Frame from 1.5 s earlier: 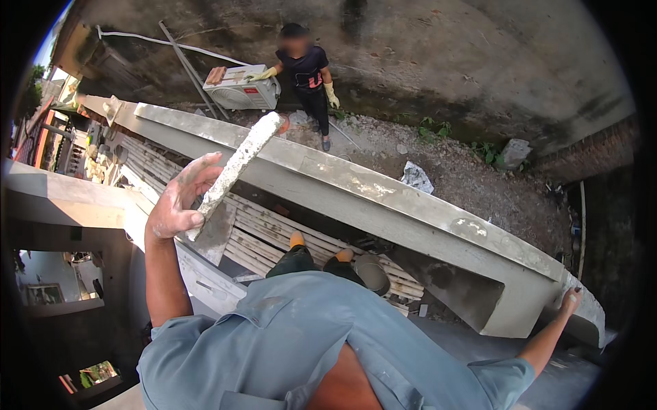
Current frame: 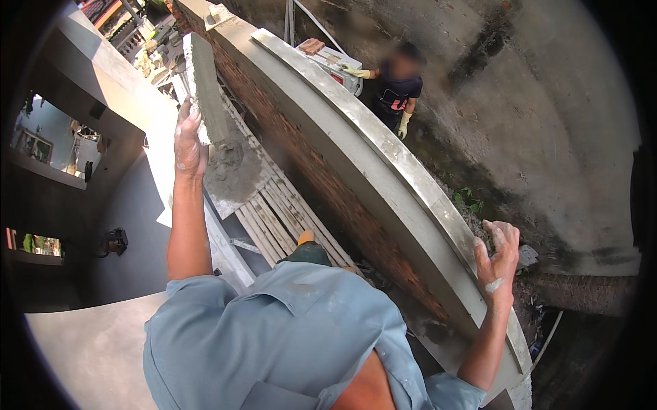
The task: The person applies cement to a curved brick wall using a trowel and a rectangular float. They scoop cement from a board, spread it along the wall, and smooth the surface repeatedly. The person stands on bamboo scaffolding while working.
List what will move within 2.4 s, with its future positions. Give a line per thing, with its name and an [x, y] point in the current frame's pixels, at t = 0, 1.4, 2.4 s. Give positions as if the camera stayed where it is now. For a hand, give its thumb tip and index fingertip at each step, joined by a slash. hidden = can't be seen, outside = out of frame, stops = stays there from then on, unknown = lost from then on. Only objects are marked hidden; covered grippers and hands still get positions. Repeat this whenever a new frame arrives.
white rectangular foam float: [205, 88] [239, 46] [232, 39]
long metal straightedge: [402, 159] [437, 210] [434, 203]
left hand: [193, 113]/[194, 98] [227, 57]/[238, 49] [218, 53]/[230, 42]
right hand: [481, 244]/[488, 225] [418, 208]/[436, 199] [410, 196]/[428, 185]

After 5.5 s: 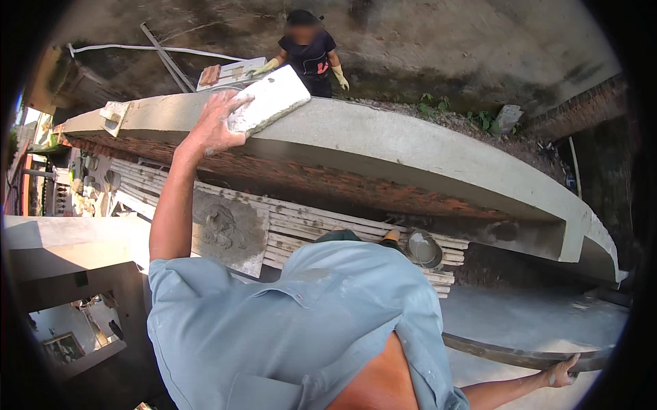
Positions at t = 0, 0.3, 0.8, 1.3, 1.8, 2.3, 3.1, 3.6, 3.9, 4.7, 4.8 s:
white rectangular foam float: [268, 100] [348, 129] [398, 147] [404, 101] [490, 143] [532, 208] [563, 194] [575, 213] [580, 208] [585, 235] [583, 230]
long metal straightedge: [549, 362] [544, 359] [538, 352] [539, 351] [541, 346] [542, 347] [536, 353] [531, 355] [529, 357] [526, 357] [522, 357]
left hand: [242, 136]/[254, 98] [298, 156]/[330, 114] [357, 175]/[390, 141] [378, 133]/[388, 92] [461, 171]/[482, 136] [506, 213]/[530, 192] [548, 206]/[557, 187] [564, 218]/[571, 201] [572, 220]/[578, 205] [574, 248]/[581, 235] [572, 244]/[579, 231]
right hand: [579, 351]/[576, 362] [572, 348]/[570, 361] [564, 344]/[564, 355] [560, 343]/[559, 353] [558, 338]/[558, 348] [552, 341]/[553, 350] [540, 348]/[541, 356] [530, 351]/[532, 358] [526, 354]/[529, 360] [521, 353]/[523, 361] [519, 354]/[520, 362]

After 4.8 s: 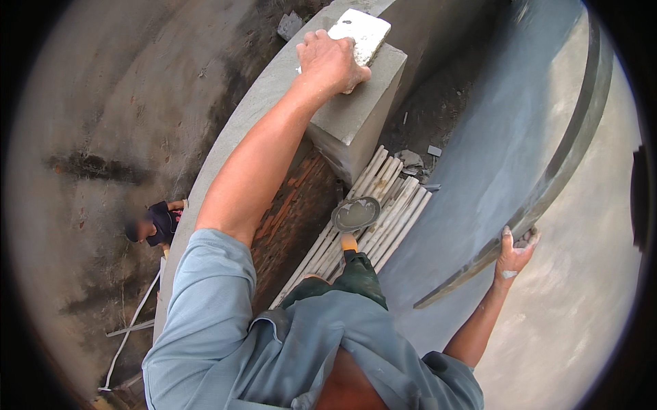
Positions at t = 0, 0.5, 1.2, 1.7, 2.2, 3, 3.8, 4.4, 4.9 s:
white rectangular foam float: [351, 42] [388, 50] [380, 45] [350, 69] [251, 98] [332, 95] [354, 130] [371, 74] [345, 205]
long metal straightedge: [524, 219] [519, 222] [518, 223] [515, 221] [519, 219] [522, 218] [517, 217] [517, 218] [521, 206]
left hand: [368, 76]/[355, 48] [384, 82]/[379, 50] [371, 73]/[366, 41] [339, 103]/[335, 64] [267, 147]/[251, 89] [355, 140]/[299, 101] [372, 160]/[325, 128] [377, 140]/[328, 101] [351, 237]/[328, 197]
right hand: [509, 229]/[529, 221] [505, 230]/[525, 223] [503, 231]/[523, 223] [502, 229]/[523, 221] [505, 227]/[526, 218] [510, 227]/[534, 218] [502, 229]/[529, 216] [500, 231]/[526, 217] [505, 219]/[530, 203]

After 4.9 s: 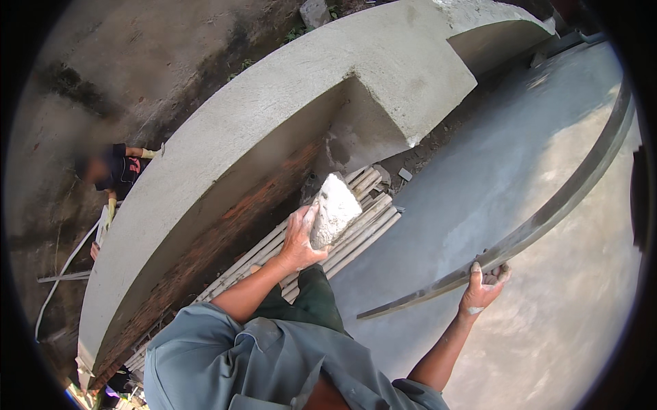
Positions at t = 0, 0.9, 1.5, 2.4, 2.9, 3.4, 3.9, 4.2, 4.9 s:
white rectangular foam float: [332, 212] [162, 366] [111, 378] [115, 364] [113, 367] [109, 364] [103, 358] [100, 356] [105, 361]
long metal straightedge: [495, 256] hidden [70, 323] [99, 316] [108, 288] [112, 287] [123, 272] [125, 275] [111, 300]
left hand: [327, 244]/[319, 200] [200, 377]/[135, 362] [145, 387]/[110, 388] [146, 375]/[116, 375] [137, 375]/[111, 371] [133, 372]/[107, 368] [123, 367]/[99, 361] [123, 365]/[97, 360] [129, 369]/[102, 365]

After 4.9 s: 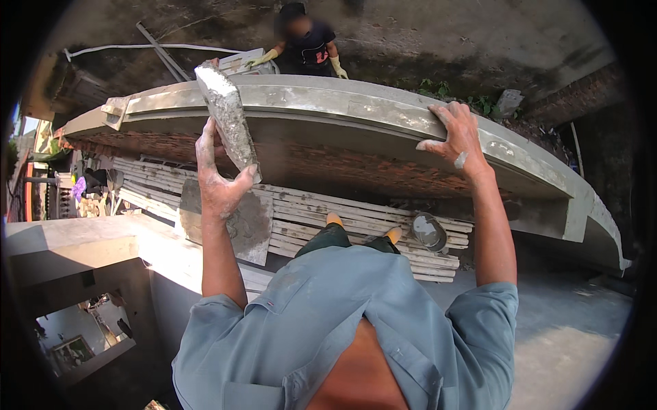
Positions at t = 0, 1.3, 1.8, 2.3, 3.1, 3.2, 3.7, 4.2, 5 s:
white rectangular foam float: [228, 121] [175, 179] [173, 184] [172, 171] [199, 162] [212, 152] [230, 120] [198, 117] [164, 121]
long metal straightedge: [344, 104] [323, 98] [389, 115] [396, 117] [282, 93] [280, 94] [282, 96] [266, 94] [250, 88]
left hand: [252, 169]/[212, 119] [202, 198]/[164, 181] [189, 199]/[162, 185] [188, 186]/[162, 171] [211, 168]/[196, 166] [223, 158]/[210, 157] [247, 119]/[231, 127] [207, 118]/[198, 128] [167, 120]/[163, 129]
right hand: [424, 147]/[432, 107] [393, 135]/[397, 96] [382, 136]/[388, 104] [378, 136]/[385, 105] [342, 100]/[327, 84] [337, 104]/[322, 90] [335, 106]/[320, 93] [343, 108]/[326, 96] [357, 113]/[336, 100]

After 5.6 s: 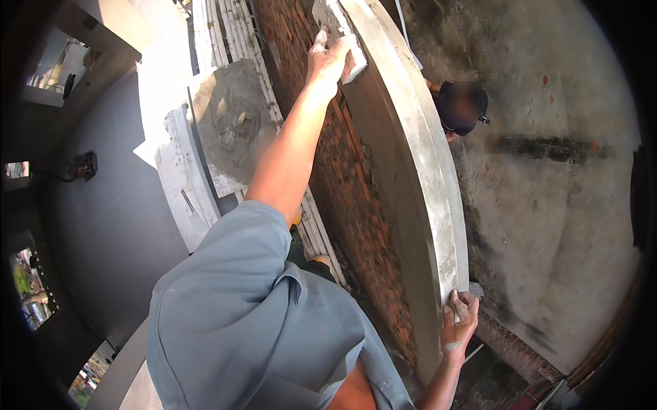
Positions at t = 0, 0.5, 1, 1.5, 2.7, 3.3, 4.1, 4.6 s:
white rectangular foam float: [340, 37] [375, 100] [353, 70] [363, 95] [426, 303] [422, 292] [376, 353] [400, 372]
long metal straightedge: [432, 179] [441, 214] [439, 215] [438, 246] [453, 296] [451, 299] [453, 321] [453, 321]
left hand: [352, 51]/[331, 39] [383, 131]/[354, 95] [364, 72]/[342, 59] [366, 77]/[352, 66] [437, 323]/[413, 285] [429, 313]/[407, 278] [347, 355]/[389, 332] [431, 347]/[444, 335]
right hand: [449, 311]/[453, 294] [449, 304]/[455, 286] [448, 303]/[454, 286] [446, 303]/[453, 286] [458, 287]/[453, 272] [457, 284]/[452, 268] [372, 371]/[406, 342] [378, 390]/[414, 372]

